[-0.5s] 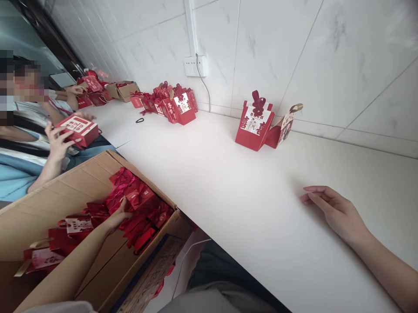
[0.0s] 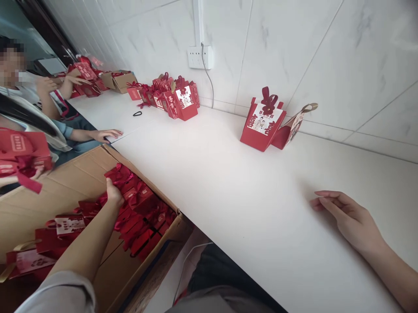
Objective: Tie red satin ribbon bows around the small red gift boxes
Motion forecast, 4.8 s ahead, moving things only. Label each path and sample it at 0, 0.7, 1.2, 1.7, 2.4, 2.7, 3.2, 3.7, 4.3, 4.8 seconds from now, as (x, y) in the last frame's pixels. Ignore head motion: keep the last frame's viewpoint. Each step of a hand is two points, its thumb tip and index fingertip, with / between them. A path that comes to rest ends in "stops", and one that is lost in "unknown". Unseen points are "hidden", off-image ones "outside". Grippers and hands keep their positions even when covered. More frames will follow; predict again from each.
red gift box with white illustrated flap and red ribbon loop: (263, 124) (263, 124) (263, 118) (268, 123) (328, 186) (337, 197) (352, 202) (370, 200) (377, 204) (383, 211)
left hand: (110, 176)/(122, 173) (146, 152)/(122, 133) (265, 147)/(236, 124) (273, 151)/(249, 123) (317, 162)/(307, 161) (314, 153)/(313, 162) (324, 162)/(316, 168) (323, 160)/(325, 158) (330, 168)/(318, 170) (325, 162)/(320, 167)
right hand: (320, 196)/(316, 194) (318, 193)/(312, 190) (318, 190)/(310, 186) (316, 187)/(312, 179) (334, 193)/(333, 180) (331, 200)/(345, 188) (369, 181)/(367, 177) (398, 180)/(362, 173) (362, 173)/(353, 171) (388, 167)/(365, 173)

